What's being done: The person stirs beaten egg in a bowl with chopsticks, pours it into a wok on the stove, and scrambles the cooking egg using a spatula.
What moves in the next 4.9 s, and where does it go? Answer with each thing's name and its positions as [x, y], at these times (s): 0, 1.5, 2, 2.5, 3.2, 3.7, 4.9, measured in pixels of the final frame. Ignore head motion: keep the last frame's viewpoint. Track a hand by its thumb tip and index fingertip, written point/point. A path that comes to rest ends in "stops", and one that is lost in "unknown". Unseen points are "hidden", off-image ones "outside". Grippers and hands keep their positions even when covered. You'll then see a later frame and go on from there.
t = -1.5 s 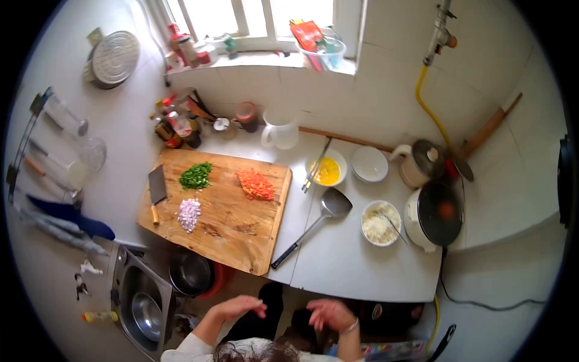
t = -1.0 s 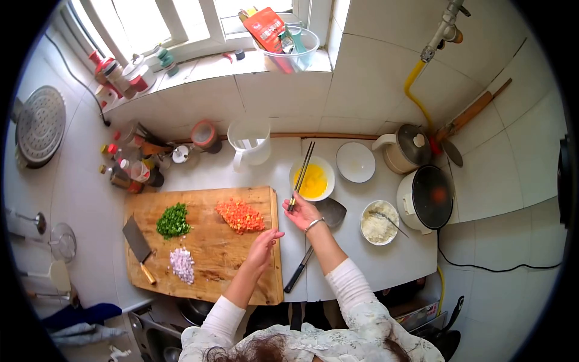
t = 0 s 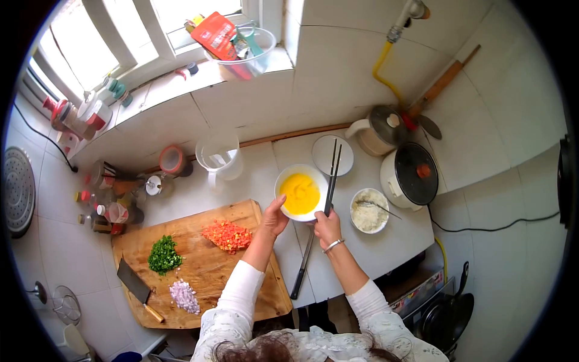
white egg bowl: [301, 193] [447, 344] [452, 341] [452, 344] [455, 346] [460, 336] [458, 327]
pair of black chopsticks: [332, 178] hidden outside outside outside outside outside
left hand: [284, 196]/[293, 189] [450, 342]/[451, 334] [455, 338]/[455, 332] [454, 342]/[455, 335] [459, 343]/[459, 338] [465, 333]/[466, 329] [462, 325]/[464, 321]
right hand: [315, 213]/[316, 207] outside outside outside/[459, 360] outside [471, 356]/[468, 352] [465, 352]/[463, 349]

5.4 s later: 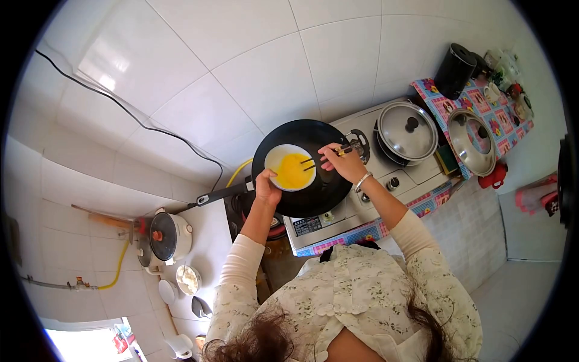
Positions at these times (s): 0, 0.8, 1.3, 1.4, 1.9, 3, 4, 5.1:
white egg bowl: [290, 167] [272, 172] [246, 201] [236, 209] [199, 244] [208, 268] stops
pair of black chopsticks: [327, 157] [261, 206] [241, 243] [235, 249] [213, 272] [219, 283] [208, 285] [207, 273]
left hand: [275, 174]/[281, 160] [256, 193]/[262, 183] [242, 224]/[241, 202] [232, 232]/[227, 211] [204, 260]/[195, 251] [209, 274]/[210, 270] [195, 294]/[202, 295] [230, 249]/[232, 245]
right hand: [327, 149]/[321, 153] [265, 219]/[260, 216] [288, 203]/[271, 199] [330, 158]/[322, 148] [370, 128]/[374, 121] [216, 268]/[213, 257] [219, 305]/[221, 307] [297, 264]/[300, 266]

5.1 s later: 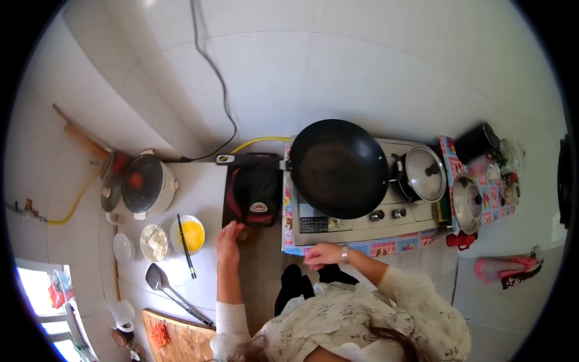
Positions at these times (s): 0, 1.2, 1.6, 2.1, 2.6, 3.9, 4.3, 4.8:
black wok: [338, 168] [347, 169] [349, 161] [344, 170] [350, 172] [343, 165] stops
left hand: [233, 226]/[234, 222] [227, 164]/[243, 167] [226, 152]/[238, 151] [220, 135]/[233, 142] [226, 166]/[243, 169] [218, 158]/[235, 159] [218, 143]/[236, 146] [223, 148]/[238, 152]
right hand: [307, 263]/[306, 264] [407, 140]/[405, 151] [410, 145]/[406, 156] [395, 151]/[391, 160] [408, 143]/[409, 152] [402, 143]/[396, 153] [397, 148]/[391, 157] [397, 147]/[391, 156]

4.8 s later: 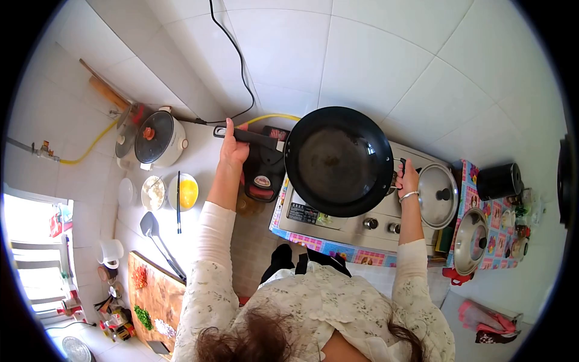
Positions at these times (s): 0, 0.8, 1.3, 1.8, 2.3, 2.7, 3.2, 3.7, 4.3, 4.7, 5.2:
white egg bowl: [184, 192] [184, 192] [184, 192] [184, 192] [184, 192] [184, 192] [183, 192] [178, 199] [193, 221] [275, 182] [319, 158]
pair of black chopsticks: [179, 202] [179, 202] [179, 202] [179, 202] [179, 202] [180, 203] [200, 174] [194, 172] [273, 238] [406, 182] [372, 172]
left hand: [225, 119]/[240, 125] [189, 249]/[211, 232] outside outside outside [147, 285]/[162, 281] [166, 210]/[180, 207] [164, 212]/[174, 202] [168, 230]/[178, 214] [249, 187]/[260, 172] [304, 154]/[309, 144]
right hand: [409, 158]/[401, 166] [391, 165]/[387, 156] outside outside outside [176, 218]/[182, 220] [195, 194]/[199, 188] [190, 200]/[192, 195] [265, 246]/[252, 229] [403, 199]/[397, 197] [386, 173]/[380, 174]

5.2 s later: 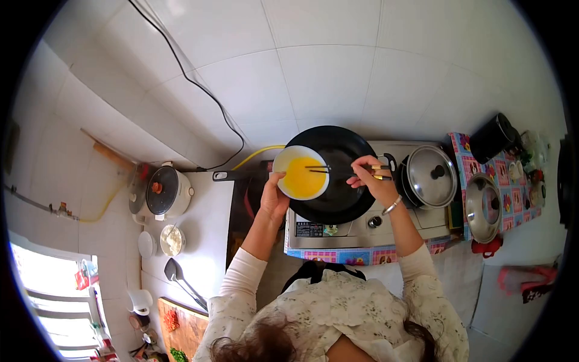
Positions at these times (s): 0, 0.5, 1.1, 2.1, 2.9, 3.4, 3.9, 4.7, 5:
white egg bowl: [300, 173] [299, 168] [314, 167] [304, 153] [320, 157] [329, 160] [333, 163] [330, 156] [325, 152]
pair of black chopsticks: [348, 171] [346, 172] [360, 176] [356, 174] [369, 187] [374, 188] [374, 190] [372, 194] [360, 199]
left hand: [284, 172]/[289, 163] [284, 167]/[289, 158] [301, 165]/[306, 156] [304, 154]/[285, 141] [319, 174]/[306, 141] [325, 177]/[317, 142] [327, 180]/[322, 144] [326, 173]/[319, 139] [324, 169]/[310, 135]
right hand: [358, 166]/[355, 170] [352, 162]/[344, 167] [365, 166]/[358, 169] [364, 169]/[359, 168] [371, 185]/[368, 183] [377, 185]/[373, 182] [377, 186]/[374, 184] [374, 190]/[371, 187] [360, 195]/[359, 193]

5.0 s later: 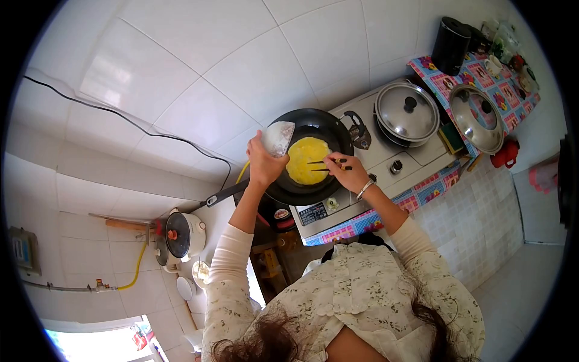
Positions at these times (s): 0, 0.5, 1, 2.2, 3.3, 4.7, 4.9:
pair of black chopsticks: [329, 166] [325, 171] [324, 168] [348, 153] [310, 145] [321, 151] [319, 153]
left hand: [284, 154]/[257, 132] [276, 150]/[249, 135] [279, 147]/[251, 132] [290, 153]/[262, 130] [280, 139]/[250, 129] [287, 147]/[256, 132] [288, 147]/[257, 134]
right hand: [328, 162]/[327, 160] [323, 168]/[322, 167] [324, 165]/[322, 163] [353, 144]/[348, 145] [313, 130]/[308, 134] [323, 144]/[321, 148] [328, 143]/[323, 146]

